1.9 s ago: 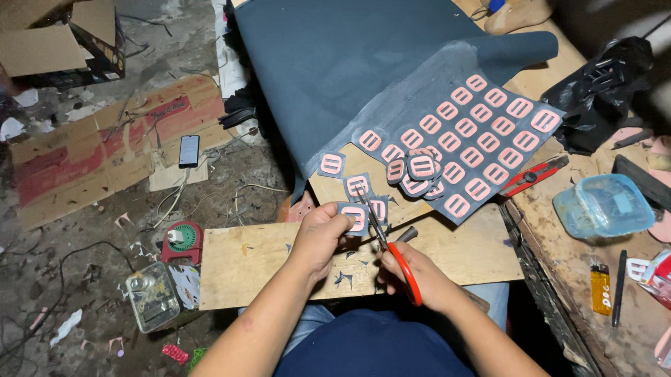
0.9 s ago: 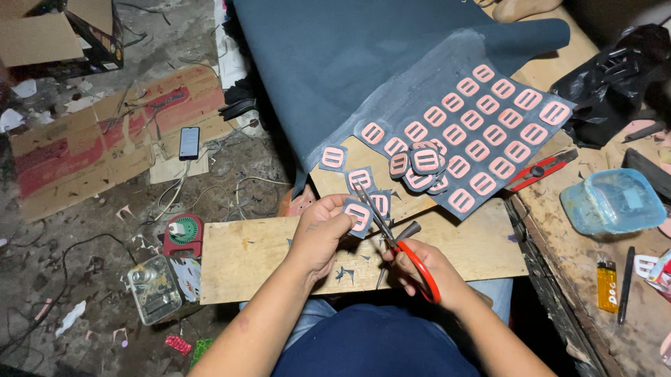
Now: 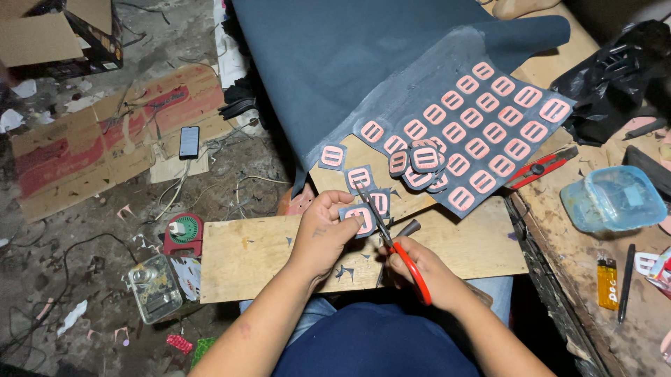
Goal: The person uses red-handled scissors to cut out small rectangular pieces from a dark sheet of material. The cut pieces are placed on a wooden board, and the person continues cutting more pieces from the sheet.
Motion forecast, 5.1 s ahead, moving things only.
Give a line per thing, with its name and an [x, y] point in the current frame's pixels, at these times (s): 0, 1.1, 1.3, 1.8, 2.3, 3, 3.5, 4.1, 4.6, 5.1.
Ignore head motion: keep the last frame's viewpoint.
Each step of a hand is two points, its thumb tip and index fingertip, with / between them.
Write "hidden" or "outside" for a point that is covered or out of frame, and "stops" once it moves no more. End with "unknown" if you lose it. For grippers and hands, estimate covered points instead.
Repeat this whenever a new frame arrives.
red-handled scissors: [393, 245] [398, 244] [393, 246] [398, 247] [399, 248] [396, 245] [403, 247] [420, 233] [397, 255] [422, 231]
dark cut piece with pink buckle: [359, 220] [351, 216] [359, 222] [356, 224] [350, 217] [361, 222] [354, 218] [372, 157] stops
left hand: [359, 219]/[354, 199] [353, 215]/[356, 205] [362, 222]/[366, 208] [357, 224]/[364, 212] [350, 217]/[357, 208] [362, 219]/[357, 203] [354, 216]/[348, 199] [365, 164]/[361, 158] [314, 188]/[314, 183] [381, 233]/[379, 201]
right hand: [390, 257]/[381, 254] [397, 256]/[389, 259] [390, 257]/[381, 256] [396, 258]/[391, 263] [397, 264]/[398, 269] [395, 256]/[388, 259] [403, 260]/[402, 266] [429, 241]/[406, 252] [424, 260]/[385, 284] [440, 238]/[404, 251]

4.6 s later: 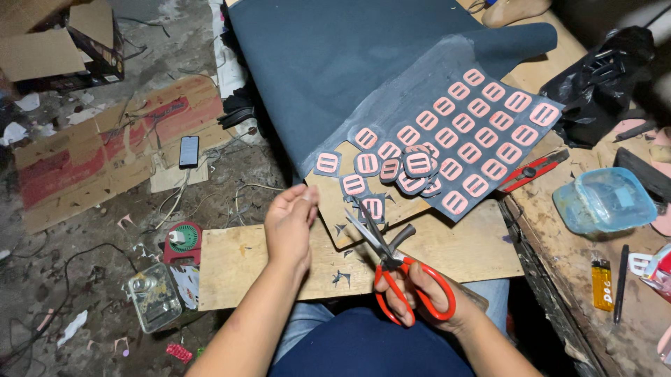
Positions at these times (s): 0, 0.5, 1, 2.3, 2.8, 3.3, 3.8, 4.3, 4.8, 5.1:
red-handled scissors: [393, 260] [418, 236] [419, 231] [391, 254] [395, 259] [391, 256] [394, 254] [404, 241] [422, 229] [410, 237]
dark cut piece with pink buckle: [372, 209] [374, 214] [376, 244] [359, 228] [346, 224] [353, 228] [354, 228] [357, 236] [375, 254] [363, 237]
left hand: [310, 194]/[311, 189] [377, 238]/[375, 206] [361, 250]/[374, 238] [358, 224]/[359, 215] [348, 218]/[345, 209] [358, 223]/[358, 215] [358, 224]/[354, 211] [368, 240]/[365, 231] [378, 263]/[379, 253] [370, 239]/[371, 222]
right hand: [420, 264]/[382, 289] [436, 243]/[401, 256] [411, 247]/[398, 245] [392, 268]/[379, 265] [393, 272]/[389, 274] [390, 270]/[379, 267] [394, 268]/[385, 270] [390, 266]/[394, 255] [397, 257]/[406, 237] [393, 263]/[397, 251]

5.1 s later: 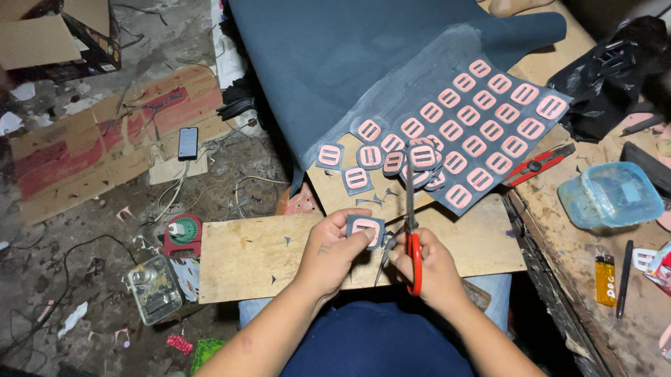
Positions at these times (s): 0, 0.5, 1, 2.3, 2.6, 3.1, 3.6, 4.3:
red-handled scissors: [412, 230] [390, 248] [393, 248] [397, 255] [401, 258] [412, 249] [421, 242] [407, 245]
dark cut piece with pink buckle: [365, 230] [359, 224] [353, 217] [354, 228] [352, 228] [358, 223] [380, 161] [380, 161]
dark cut piece with pink buckle: [355, 179] [355, 179] [355, 179] [355, 179] [355, 179] [355, 179] [358, 177] [355, 215]
dark cut piece with pink buckle: [328, 155] [328, 155] [328, 155] [328, 155] [328, 155] [328, 155] [329, 154] [340, 190]
left hand: [372, 233]/[373, 215] [364, 223]/[364, 208] [356, 217]/[351, 203] [356, 231]/[366, 226] [353, 232]/[364, 228] [360, 226]/[362, 214] [365, 192]/[352, 162] [361, 237]/[354, 196]
right hand: [395, 256]/[399, 245] [384, 265]/[380, 254] [392, 261]/[386, 262] [396, 269]/[392, 270] [401, 274]/[398, 273] [409, 262]/[410, 271] [422, 249]/[409, 259] [405, 253]/[399, 261]

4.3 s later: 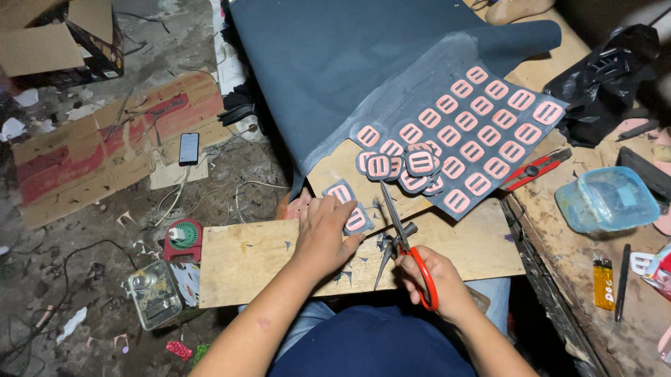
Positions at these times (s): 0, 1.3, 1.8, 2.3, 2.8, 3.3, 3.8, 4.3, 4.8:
red-handled scissors: [407, 249] [391, 264] [390, 263] [393, 262] [401, 264] [392, 261] [394, 262] [399, 267] [402, 256]
dark cut piece with pink buckle: [354, 220] [351, 226] [357, 241] [356, 240] [351, 238] [360, 238] [362, 236] [355, 237] [358, 231]
left hand: [361, 241]/[353, 201] [353, 240]/[339, 205] [360, 236]/[351, 215] [359, 235]/[348, 211] [355, 235]/[348, 210] [361, 232]/[357, 225] [362, 231]/[357, 225] [358, 233]/[356, 222] [356, 228]/[352, 217]
right hand: [404, 258]/[398, 265] [387, 278]/[377, 269] [386, 277]/[378, 271] [390, 274]/[381, 273] [400, 275]/[395, 280] [389, 274]/[380, 269] [395, 274]/[382, 273] [404, 275]/[389, 282] [406, 268]/[387, 266]

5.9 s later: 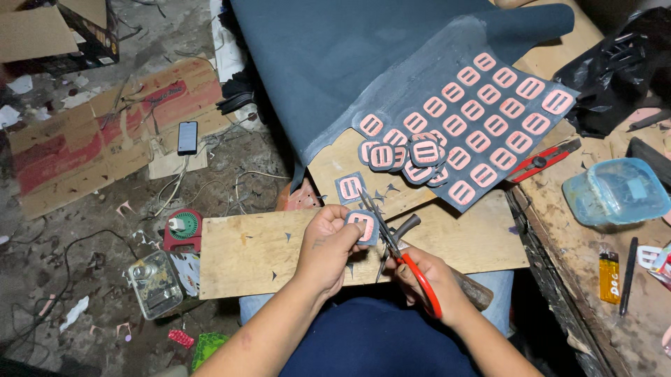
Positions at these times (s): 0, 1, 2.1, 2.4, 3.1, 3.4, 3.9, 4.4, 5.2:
red-handled scissors: [399, 258] [395, 254] [401, 257] [405, 255] [398, 259] [397, 260] [421, 238] [413, 247] [399, 227]
dark cut piece with pink buckle: [362, 227] [366, 225] [358, 225] [356, 223] [358, 228] [358, 228] [385, 251] [382, 268] [419, 154]
left hand: [361, 224]/[354, 216] [364, 222]/[361, 215] [360, 222]/[358, 210] [358, 222]/[353, 205] [362, 222]/[356, 211] [362, 223]/[355, 211] [381, 242]/[383, 232] [369, 231]/[371, 241] [370, 234]/[377, 231]
right hand: [399, 267]/[388, 267] [394, 265]/[380, 258] [401, 270]/[395, 271] [401, 267]/[395, 270] [396, 272]/[388, 270] [397, 274]/[388, 272] [396, 265]/[401, 245] [394, 274]/[399, 251] [417, 229]/[384, 245]

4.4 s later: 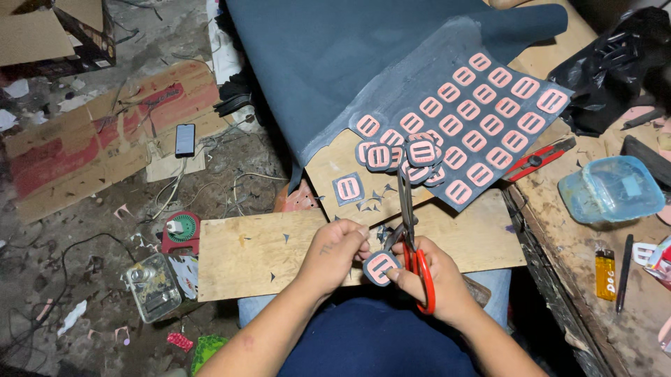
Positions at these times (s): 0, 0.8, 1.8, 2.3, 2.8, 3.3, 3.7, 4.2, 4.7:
red-handled scissors: [411, 247] [397, 227] [388, 240] [394, 234] [411, 223] [422, 221] [383, 246] [387, 243] [391, 248]
dark cut piece with pink buckle: [381, 268] [416, 154] stops
dark cut piece with pink buckle: [348, 188] [348, 188] [349, 189] [350, 210] [374, 249] [377, 244] [353, 211] [356, 215] [347, 210]
left hand: [367, 231]/[369, 242] [368, 234]/[375, 231] [348, 202]/[345, 173] [356, 243]/[350, 208] [362, 259]/[372, 245] [371, 245]/[377, 239] [352, 213]/[349, 201] [357, 214]/[354, 203] [349, 211]/[344, 198]
right hand: [393, 275]/[397, 252] [414, 229]/[382, 245] [408, 243]/[374, 262] [408, 239]/[378, 253] [389, 245]/[389, 235] [393, 249]/[399, 231] [382, 262]/[370, 255] [390, 253]/[375, 257] [390, 260]/[382, 263]

